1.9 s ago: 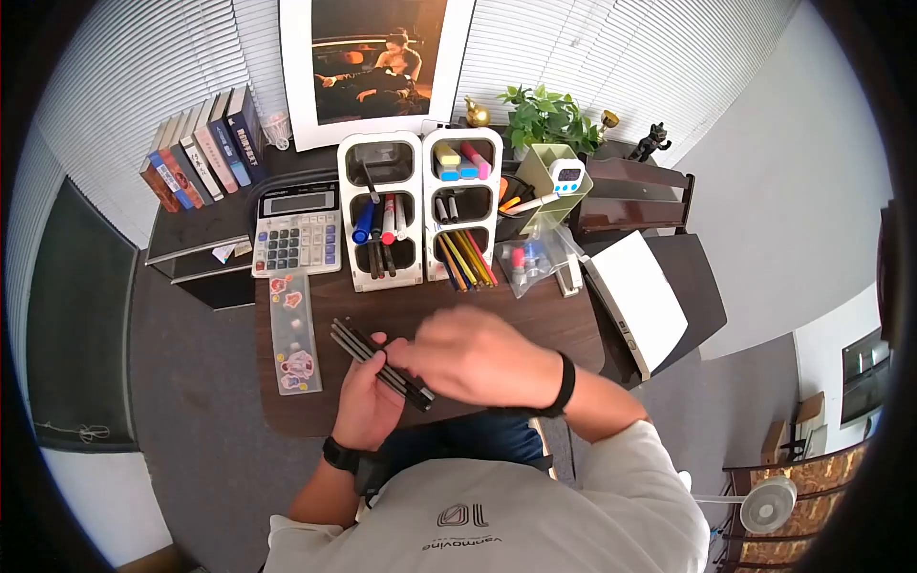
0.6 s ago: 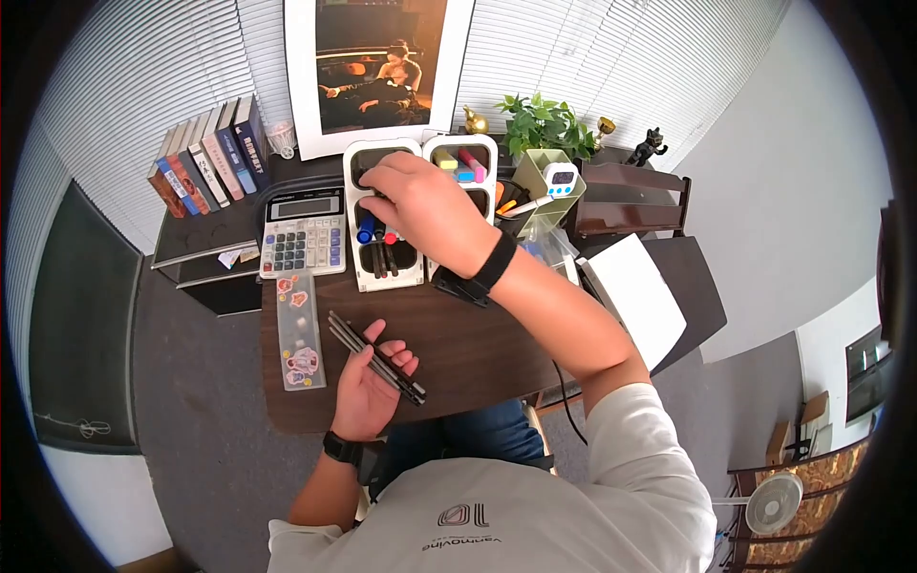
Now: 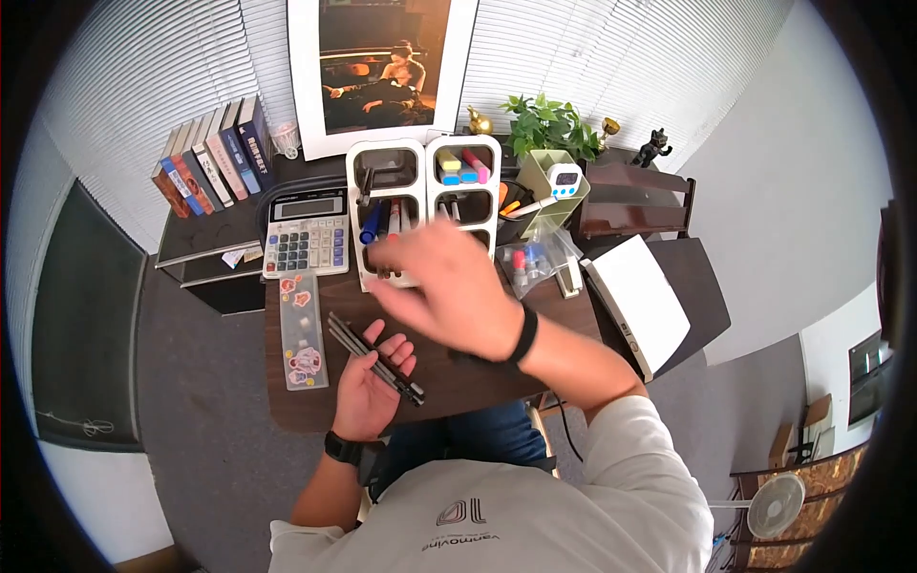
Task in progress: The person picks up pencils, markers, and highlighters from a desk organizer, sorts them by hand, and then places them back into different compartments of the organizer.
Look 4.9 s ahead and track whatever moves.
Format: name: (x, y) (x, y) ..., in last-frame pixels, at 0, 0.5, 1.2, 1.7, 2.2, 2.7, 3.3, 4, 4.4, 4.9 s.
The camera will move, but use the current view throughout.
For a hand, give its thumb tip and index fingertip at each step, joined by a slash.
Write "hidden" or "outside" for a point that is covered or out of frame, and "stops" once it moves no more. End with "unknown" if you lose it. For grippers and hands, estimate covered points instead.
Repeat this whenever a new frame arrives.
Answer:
black pen: hidden hidden hidden hidden (430, 235) (379, 191) (384, 185) (384, 185) hidden hidden
black pen: hidden hidden hidden hidden hidden hidden hidden (443, 228) (388, 189) (387, 184)
right hand: (383, 284)/(381, 256) (427, 380)/(409, 364) (381, 207)/(384, 191) (428, 384)/(403, 373) (454, 282)/(448, 256) (389, 209)/(385, 188) (428, 372)/(406, 359) (463, 266)/(462, 247) (396, 206)/(393, 184) (418, 359)/(393, 344)

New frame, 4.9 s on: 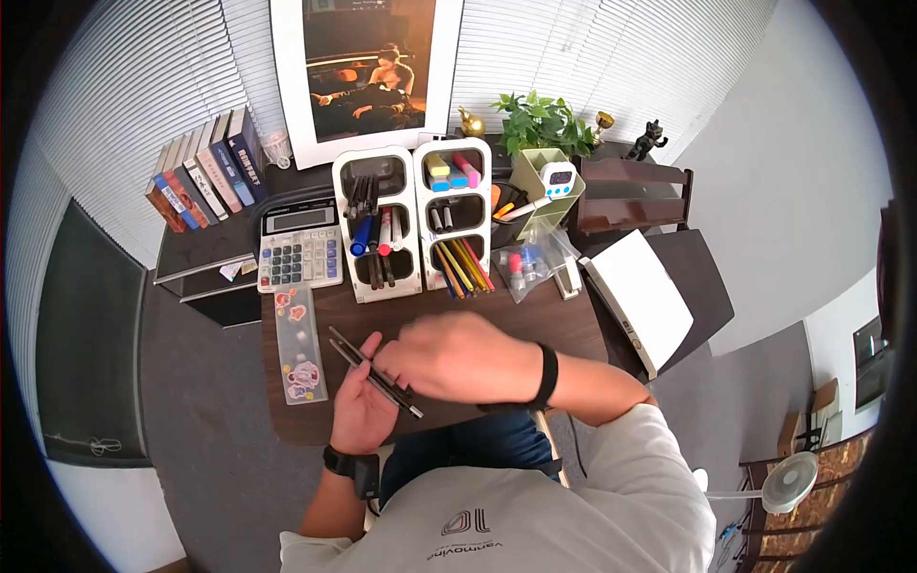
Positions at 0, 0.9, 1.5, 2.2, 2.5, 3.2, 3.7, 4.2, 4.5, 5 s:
black pen: hidden (397, 201) (379, 194) hidden hidden hidden hidden hidden hidden hidden
black pen: hidden (386, 375) (380, 375) (420, 204) (388, 197) hidden hidden hidden hidden hidden
slim dark gray pen: hidden hidden hidden (377, 373) (376, 376) (387, 374) (400, 204) hidden hidden hidden
left hand: (361, 363)/(377, 335) (387, 377)/(384, 333) (370, 366)/(377, 335) (367, 363)/(383, 331) (364, 368)/(384, 333) (359, 356)/(394, 339) stops
right hand: (414, 372)/(388, 358) (408, 215)/(410, 200) (418, 357)/(395, 345) (433, 228)/(431, 205) (402, 214)/(396, 194) (422, 405)/(408, 397) (409, 222)/(410, 203) (397, 228)/(403, 189) (406, 289)/(403, 273) (407, 331)/(404, 308)

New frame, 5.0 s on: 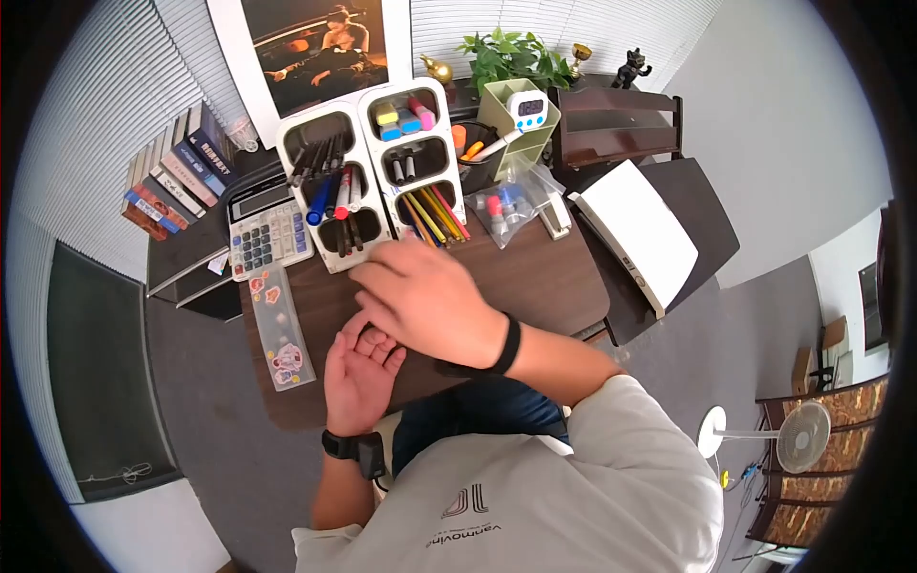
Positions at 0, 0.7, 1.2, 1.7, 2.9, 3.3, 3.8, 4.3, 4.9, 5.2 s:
bunch of colored pencils: (433, 216) (434, 221) (493, 301) (527, 324) (489, 296) (455, 293) (426, 278) (423, 291) (443, 293) (441, 295)
dark green pencil: hidden hidden hidden hidden hidden hidden (443, 285) (490, 296) (418, 234) (417, 233)
pink pencil: hidden hidden (496, 286) (535, 306) (490, 316) (451, 307) (420, 281) (426, 294) (445, 296) (446, 293)
blue pencil: hidden hidden hidden hidden hidden hidden (424, 279) (431, 292) (450, 296) (446, 307)
left hand: (338, 333)/(367, 311) (393, 252)/(430, 257) (465, 309)/(493, 297) (482, 331)/(512, 350) (523, 328)/(517, 265) (483, 305)/(490, 280) (423, 264)/(445, 261) (424, 269)/(449, 263) (438, 293)/(445, 274) (435, 285)/(441, 277)
right hand: (373, 299)/(363, 274) (442, 244)/(427, 231) (506, 369)/(490, 347) (512, 316)/(486, 289) (480, 317)/(479, 286) (458, 314)/(455, 285) (465, 318)/(465, 285) (493, 313)/(494, 288) (435, 234)/(421, 211) (441, 236)/(430, 220)

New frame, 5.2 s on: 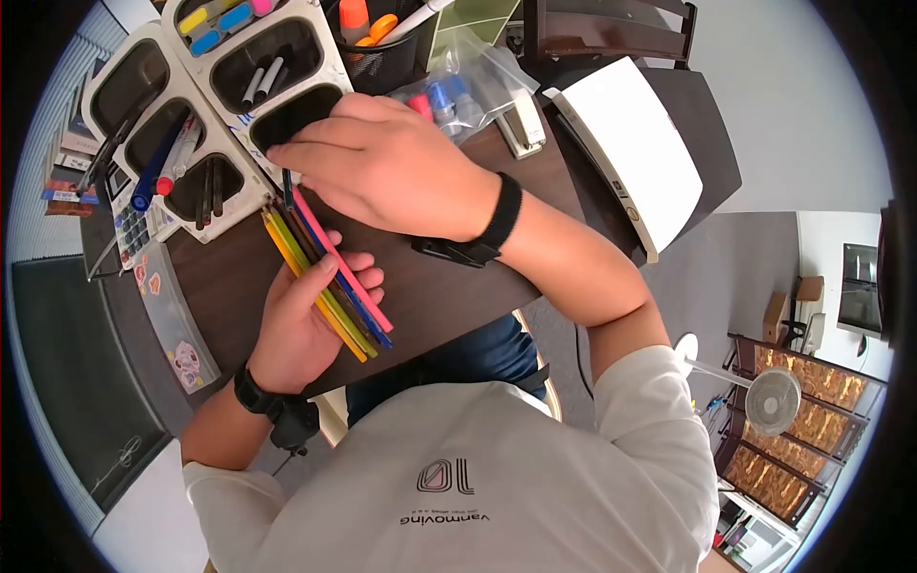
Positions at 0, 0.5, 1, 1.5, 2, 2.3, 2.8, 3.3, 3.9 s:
bunch of colored pencils: (328, 275) (312, 279) (327, 282) (326, 275) (326, 282) (328, 284) (325, 282) (333, 293) (345, 312)
pink pencil: (342, 261) (329, 277) (301, 161) (293, 156) stops
blue pencil: (344, 284) (345, 281) (346, 278) (342, 271) (390, 325) (324, 195) (297, 174) (296, 166) (296, 166)
brown pencil: hidden hidden hidden hidden (343, 270) (341, 271) (340, 272) (350, 286) (360, 307)
olive green pencil: (327, 284) (311, 282) (324, 286) (327, 282) (327, 282) (328, 287) (325, 282) (335, 298) (343, 314)
golden yellow pencil: (314, 285) (314, 288) (314, 290) (311, 287) (316, 290) (317, 292) (315, 290) (321, 302) (332, 323)
left hand: (323, 255)/(338, 232) (300, 248)/(330, 231) (297, 256)/(343, 225) (310, 250)/(335, 216) (314, 254)/(343, 219) (313, 250)/(350, 222) (301, 244)/(347, 215) (315, 260)/(360, 233) (328, 287)/(366, 277)
right hand: (317, 183)/(293, 160) (361, 289)/(329, 288) (317, 184)/(301, 162) (354, 227)/(323, 214) (415, 344)/(386, 339) (349, 205)/(320, 182) (346, 186)/(296, 151) (338, 186)/(289, 168) (337, 184)/(292, 162)

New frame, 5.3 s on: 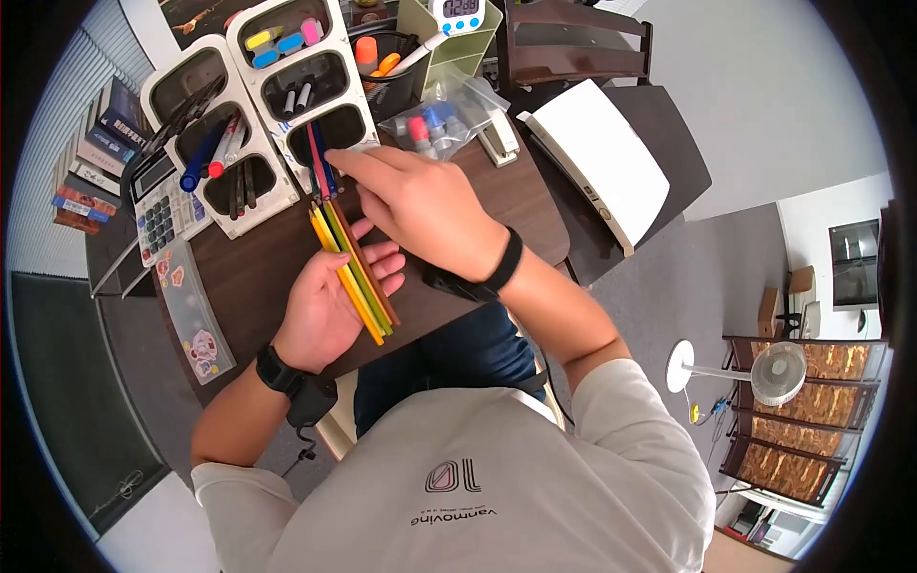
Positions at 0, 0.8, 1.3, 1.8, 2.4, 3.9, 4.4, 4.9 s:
bunch of colored pencils: (354, 269) (361, 268) (359, 267) (355, 266) (362, 269) (349, 269) (373, 283) (362, 272)
brown pencil: (365, 262) (395, 163) (355, 147) (342, 163) (337, 156) stops
tan orange pencil: hidden (368, 265) (365, 260) (360, 260) (376, 257) (341, 152) stops
olive green pencil: (360, 271) (374, 261) (375, 259) (374, 259) (367, 261) (342, 228) (370, 237) (382, 156)
navy blue pencil: hidden (367, 273) (365, 264) (363, 265) (372, 283) (362, 269) (383, 304) (372, 260)
light yellow pencil: hidden hidden hidden hidden hidden (355, 270) (376, 284) (367, 272)
golden yellow pencil: (345, 278) (353, 277) (351, 275) (349, 274) (356, 279) (347, 275) (369, 288) (359, 278)
left hand: (343, 249)/(371, 221) (344, 252)/(375, 223) (351, 264)/(368, 223) (346, 257)/(369, 221) (358, 258)/(372, 223) (338, 245)/(363, 221) (369, 262)/(394, 259) (349, 252)/(382, 229)
right hand: (370, 192)/(347, 168) (415, 201)/(401, 177) (370, 169)/(359, 143) (363, 158)/(343, 135) (417, 300)/(387, 283) (404, 255)/(373, 238) (418, 300)/(391, 284) (397, 184)/(391, 159)

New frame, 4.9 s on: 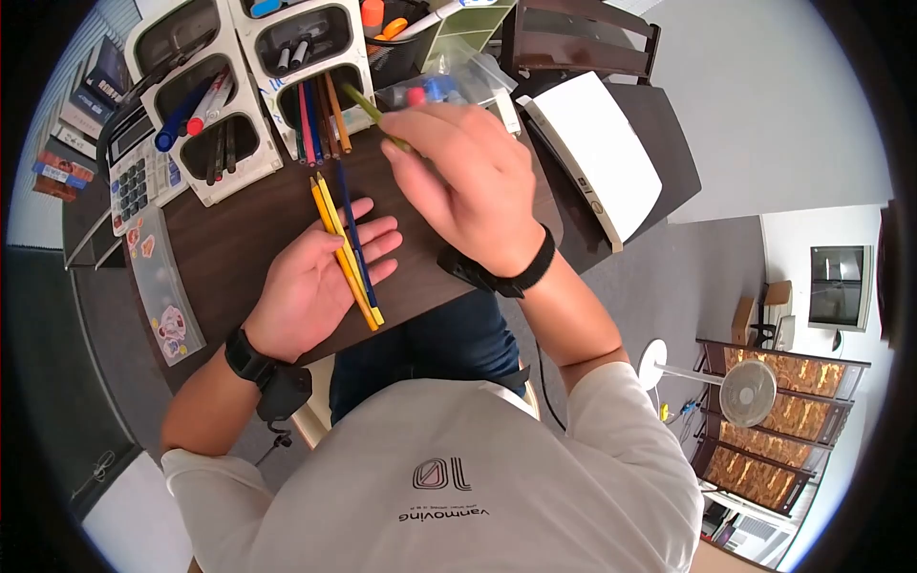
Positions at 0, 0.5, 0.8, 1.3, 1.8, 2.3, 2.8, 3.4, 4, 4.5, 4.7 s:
bunch of colored pencils: (347, 249) (338, 240) (338, 240) (347, 245) (356, 242) (355, 236) (367, 244) hidden hidden hidden hidden
olive green pencil: (381, 122) (357, 129) (353, 120) (340, 112) (340, 112) (340, 112) (340, 112) (340, 112) (340, 112) hidden hidden
navy blue pencil: (357, 236) (347, 231) (345, 230) (380, 255) (361, 120) (348, 124) (348, 124) (348, 124) (348, 124) hidden hidden
light yellow pencil: (351, 249) (340, 240) (341, 238) (351, 243) (358, 240) (356, 234) (381, 239) (363, 110) (356, 94) stops
golden yellow pencil: (342, 255) (336, 246) (334, 244) (344, 250) (353, 247) (351, 241) (363, 248) (343, 241) (347, 243) (385, 163) (318, 119)
left hand: (334, 227)/(371, 203) (330, 224)/(357, 192) (328, 221)/(355, 190) (335, 223)/(365, 198) (342, 233)/(360, 199) (339, 224)/(356, 195) (358, 233)/(373, 203) (330, 217)/(350, 217) (331, 216)/(358, 227) (276, 180)/(289, 145) (273, 180)/(300, 138)
right hand: (397, 152)/(397, 123) (359, 137)/(342, 109) (369, 144)/(348, 106) (406, 288)/(384, 271) (359, 135)/(365, 106) (383, 253)/(367, 219) (391, 318)/(370, 288) (371, 148)/(369, 119) (394, 278)/(361, 256) (379, 185)/(385, 153) (312, 145)/(317, 107)

